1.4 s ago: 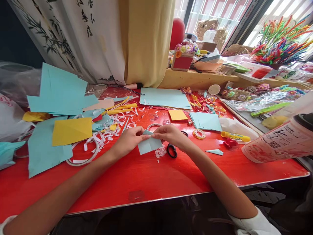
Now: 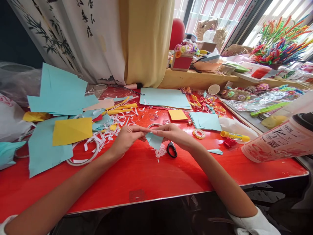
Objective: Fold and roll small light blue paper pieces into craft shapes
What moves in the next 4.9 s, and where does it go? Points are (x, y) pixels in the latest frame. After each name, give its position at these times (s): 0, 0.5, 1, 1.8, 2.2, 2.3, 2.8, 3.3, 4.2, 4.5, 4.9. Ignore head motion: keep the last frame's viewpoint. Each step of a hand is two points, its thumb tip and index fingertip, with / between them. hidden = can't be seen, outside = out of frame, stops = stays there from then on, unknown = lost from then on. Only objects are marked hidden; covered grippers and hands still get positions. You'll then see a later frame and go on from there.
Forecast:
small folded light blue paper: (154, 140) (153, 141) (150, 145) (149, 145) (149, 144) (149, 144) (148, 144) (147, 144) (147, 145) (147, 146) (146, 132)
left hand: (146, 133)/(151, 130) (150, 132)/(151, 133) (149, 131)/(146, 139) (146, 130)/(144, 138) (146, 129)/(145, 135) (146, 129)/(145, 135) (148, 131)/(146, 135) (146, 130)/(144, 137) (150, 132)/(146, 137) (149, 131)/(150, 135) (150, 132)/(149, 129)
right hand: (153, 134)/(149, 136) (152, 132)/(150, 139) (148, 139)/(151, 144) (149, 141)/(159, 143) (149, 139)/(153, 143) (148, 140)/(151, 143) (148, 137)/(155, 143) (147, 137)/(158, 142) (151, 146)/(151, 145) (150, 141)/(153, 143) (152, 130)/(152, 129)

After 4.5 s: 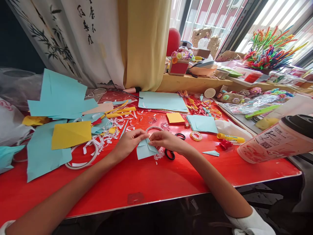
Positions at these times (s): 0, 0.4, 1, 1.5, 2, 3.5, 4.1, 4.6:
small folded light blue paper: (146, 148) (144, 135) (145, 136) (145, 138) (145, 138) (143, 138) (142, 135) (144, 133)
left hand: (148, 134)/(149, 137) (149, 135)/(148, 132) (149, 136)/(151, 128) (149, 135)/(150, 132) (149, 133)/(149, 133) (148, 134)/(147, 133) (149, 137)/(148, 133) (146, 132)/(146, 125)
right hand: (148, 144)/(151, 146) (150, 133)/(150, 132) (151, 133)/(151, 132) (151, 134)/(151, 134) (151, 133)/(150, 135) (151, 131)/(150, 136) (150, 133)/(149, 138) (147, 138)/(148, 143)

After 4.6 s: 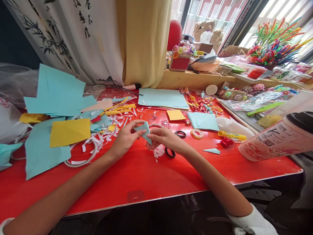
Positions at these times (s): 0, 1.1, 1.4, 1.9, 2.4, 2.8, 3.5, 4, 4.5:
small folded light blue paper: (144, 131) (141, 128) (142, 129) (142, 133) (150, 137) (155, 132) (151, 129) (147, 133) (149, 137)
left hand: (146, 130)/(146, 123) (146, 129)/(142, 128) (146, 131)/(145, 129) (149, 132)/(143, 133) (150, 135)/(148, 133) (152, 143)/(153, 137) (149, 138)/(151, 132) (146, 129)/(145, 123) (146, 131)/(147, 125)
right hand: (147, 136)/(148, 141) (143, 140)/(146, 145) (144, 140)/(148, 145) (144, 139)/(148, 144) (149, 131)/(150, 127) (152, 127)/(155, 133) (152, 134)/(150, 131) (148, 139)/(146, 136) (149, 133)/(146, 137)

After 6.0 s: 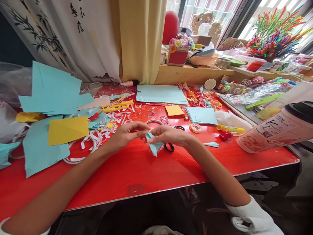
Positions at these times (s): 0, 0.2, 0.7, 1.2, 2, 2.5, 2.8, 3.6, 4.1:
small folded light blue paper: (154, 144) (155, 143) (150, 142) (149, 142) (148, 129) (147, 124) (147, 124) (146, 125) (148, 123)
left hand: (148, 132)/(150, 130) (148, 132)/(146, 134) (146, 130)/(146, 132) (145, 129)/(144, 134) (144, 136)/(146, 133) (146, 129)/(145, 130) (145, 128)/(143, 131) (146, 129)/(141, 128) (145, 128)/(140, 124)
right hand: (149, 142)/(149, 145) (150, 143)/(150, 146) (145, 139)/(150, 143) (142, 140)/(154, 141) (148, 132)/(144, 128) (147, 132)/(142, 124) (147, 132)/(144, 126) (146, 133)/(147, 130) (145, 133)/(149, 126)

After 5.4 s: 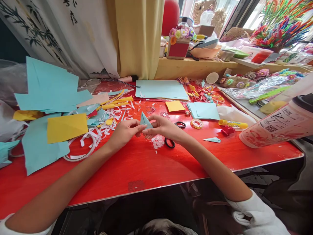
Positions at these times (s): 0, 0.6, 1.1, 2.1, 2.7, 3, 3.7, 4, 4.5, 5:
small folded light blue paper: (145, 121) (142, 131) (148, 125) (148, 127) (143, 117) (143, 120) (144, 118) (144, 119) stops
left hand: (145, 125)/(142, 132) (143, 124)/(148, 123) (143, 123)/(144, 115) (146, 126)/(147, 123) (144, 122)/(144, 119) (144, 121)/(145, 122) (147, 127)/(149, 119) (147, 129)/(149, 119) (147, 128)/(151, 123) (149, 132)/(151, 124)
right hand: (144, 131)/(146, 125) (145, 129)/(146, 131) (146, 124)/(147, 126) (148, 125)/(148, 117) (155, 123)/(146, 126) (151, 127)/(144, 128) (147, 125)/(146, 123) (146, 126)/(151, 120) (146, 125)/(153, 122) (147, 127)/(154, 124)

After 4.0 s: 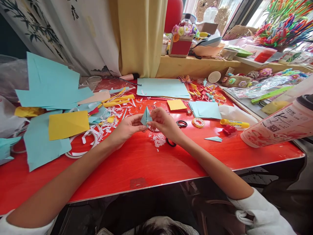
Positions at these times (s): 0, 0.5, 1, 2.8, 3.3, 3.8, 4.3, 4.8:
small folded light blue paper: (146, 117) (147, 118) (146, 119) (145, 130) (141, 125) (141, 123) (138, 121) (145, 133)
thin white tape roll: (155, 124) (155, 124) (155, 124) (155, 124) (155, 124) (155, 124) (153, 107) (171, 90)
left hand: (149, 127)/(151, 117) (149, 125)/(153, 121) (151, 130)/(153, 122) (148, 129)/(144, 130) (145, 125)/(141, 124) (143, 123)/(141, 120) (142, 120)/(139, 115) (146, 131)/(145, 129)

